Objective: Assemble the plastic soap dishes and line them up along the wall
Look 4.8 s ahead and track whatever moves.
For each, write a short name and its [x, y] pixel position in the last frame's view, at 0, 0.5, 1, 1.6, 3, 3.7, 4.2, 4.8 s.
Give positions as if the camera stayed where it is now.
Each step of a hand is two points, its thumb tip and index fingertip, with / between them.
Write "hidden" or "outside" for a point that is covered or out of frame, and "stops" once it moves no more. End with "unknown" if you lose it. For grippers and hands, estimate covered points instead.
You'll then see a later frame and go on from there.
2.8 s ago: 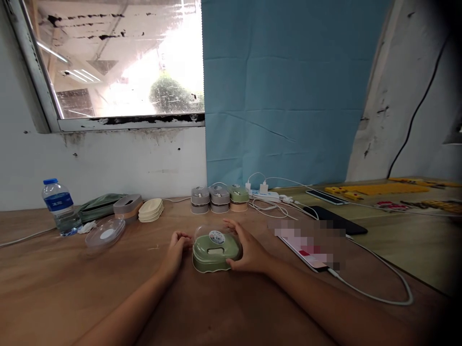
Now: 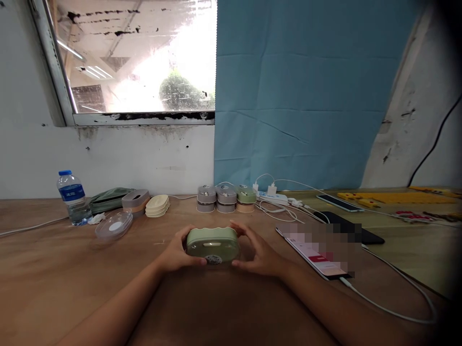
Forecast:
green soap dish with clear lid: [212, 246] [182, 225] [190, 230] [203, 237] [188, 203] stops
cream soap dish base: [157, 202] [157, 202] [157, 202] [157, 202] [158, 202] [155, 191] [220, 256] [219, 261]
left hand: [204, 262]/[204, 234] [174, 216]/[171, 219] unknown
right hand: [235, 264]/[232, 221] [239, 260]/[229, 253] [234, 254]/[231, 254] [232, 271]/[217, 255] [227, 273]/[216, 256] [229, 273]/[219, 251] [234, 257]/[224, 242] [231, 287]/[219, 258]

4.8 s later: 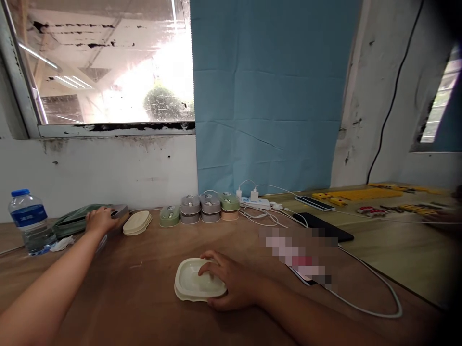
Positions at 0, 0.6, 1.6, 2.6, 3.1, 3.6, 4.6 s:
cream soap dish base: [199, 280] [200, 280] [201, 297] [199, 275] stops
gray slotted soap dish body: [115, 213] [117, 195] [200, 274] [199, 276] stops
clear lid with round sticker: [78, 251] [78, 251] [78, 251] [83, 247] [85, 250] [146, 225] [194, 244]
left hand: [121, 217]/[116, 210] [124, 211]/[119, 206] [175, 288]/[187, 272] [97, 248]/[92, 240] [99, 248]/[97, 241] [136, 230]/[130, 223] [183, 266]/[182, 244]
right hand: [213, 309]/[200, 276] [218, 308]/[200, 271] [223, 310]/[202, 259] [219, 308]/[199, 262] [219, 307]/[199, 259] [211, 289]/[202, 238] [210, 268]/[212, 222]

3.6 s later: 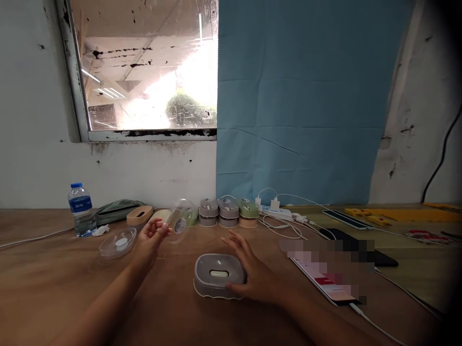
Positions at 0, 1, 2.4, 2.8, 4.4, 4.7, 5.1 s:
gray slotted soap dish body: [219, 275] [219, 275] [217, 279] [216, 280] [179, 213] [186, 206] [190, 208]
clear lid with round sticker: [175, 221] [219, 243] [219, 267] [217, 270] [179, 211] [186, 200] [190, 204]
left hand: [165, 224]/[160, 218] [207, 262]/[205, 242] [203, 267]/[210, 251] [199, 275]/[208, 258] [176, 213]/[172, 215] [180, 196]/[182, 207] [186, 200]/[185, 207]
right hand: [231, 288]/[223, 240] [231, 268]/[234, 226] [240, 292]/[225, 254] [236, 304]/[220, 255] [208, 262]/[211, 229] [234, 283]/[227, 273] [230, 283]/[227, 273]

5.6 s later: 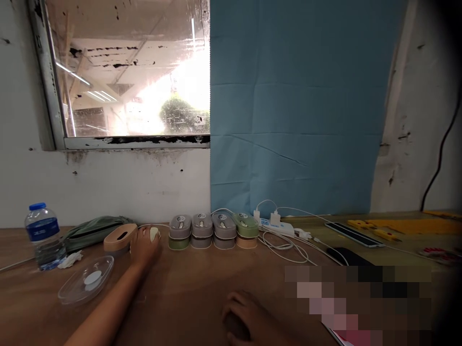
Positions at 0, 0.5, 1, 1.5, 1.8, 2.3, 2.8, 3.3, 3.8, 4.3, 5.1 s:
cream soap dish base: [149, 235] [131, 242] [204, 331] [203, 329] [203, 329] outside outside [203, 320] stops
peach slotted soap dish body: [120, 237] [120, 237] [120, 237] [121, 236] [117, 239] [203, 317] [206, 326] [200, 334] [201, 338] stops
clear lid with round sticker: [87, 280] [87, 280] [87, 280] [87, 280] [87, 280] [87, 280] [87, 280] [87, 280] [78, 285] [85, 287] [149, 276]
left hand: [156, 235]/[153, 227] [141, 255]/[138, 248] [177, 328]/[186, 306] [126, 251]/[123, 246] [119, 247]/[113, 248] [189, 344]/[188, 326] outside/[186, 330] [141, 285]/[141, 266] [100, 276]/[101, 262] [105, 288]/[112, 270] [142, 286]/[140, 273]
right hand: [233, 341]/[225, 325] [232, 339]/[220, 315] outside/[213, 334] outside/[213, 338] outside/[213, 339] outside/[225, 279] outside/[220, 287] outside/[217, 292] outside/[213, 300] outside/[215, 296] outside/[216, 290]

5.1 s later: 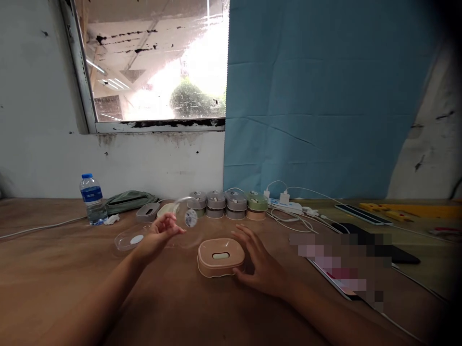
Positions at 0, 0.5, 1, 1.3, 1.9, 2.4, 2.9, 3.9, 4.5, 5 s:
peach slotted soap dish body: [221, 258] [221, 258] [221, 258] [221, 258] [221, 260] [221, 260] [220, 259] [242, 220] [241, 221] [233, 234]
clear lid with round sticker: [181, 221] [232, 243] [228, 237] [226, 238] [218, 249] [219, 250] [225, 250] [252, 212] [250, 213] [240, 222]
cream soap dish base: [166, 210] [166, 210] [166, 210] [166, 210] [166, 210] [166, 210] [168, 210] [201, 218] [233, 258] [237, 267]
left hand: [177, 226]/[174, 220] [224, 270]/[211, 261] [207, 254]/[197, 225] [201, 243]/[198, 226] [205, 248]/[204, 241] [206, 248]/[207, 241] [175, 225]/[173, 212] [196, 236]/[200, 240] [211, 270]/[209, 285] [228, 254]/[242, 246]
right hand: [239, 270]/[231, 235] [238, 264]/[247, 230] [240, 259]/[248, 223] [238, 260]/[239, 227] [234, 263]/[230, 233] [236, 275]/[232, 236] [236, 285]/[226, 239] [245, 240]/[260, 215] [244, 240]/[258, 216] [237, 251]/[246, 223]

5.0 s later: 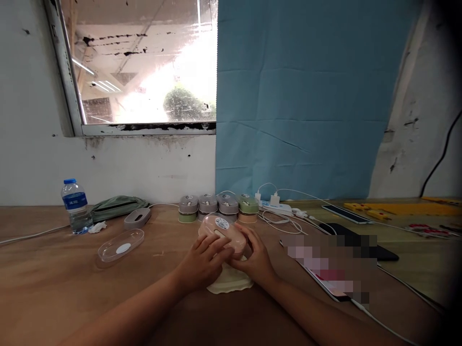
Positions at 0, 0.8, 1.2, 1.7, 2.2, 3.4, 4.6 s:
peach slotted soap dish body: [222, 238] [189, 233] [166, 227] [166, 219] [166, 214] stops
clear lid with round sticker: [222, 229] [188, 224] [166, 220] [165, 213] [167, 209] stops
left hand: [218, 260]/[233, 250] [187, 241]/[193, 227] [165, 234]/[177, 222] [173, 228]/[175, 216] [170, 224]/[174, 213] [169, 215]/[168, 209] unknown
right hand: [228, 255]/[236, 226] [234, 246]/[236, 232] [234, 249]/[235, 236] [233, 251]/[233, 240] [234, 258]/[231, 253] stops

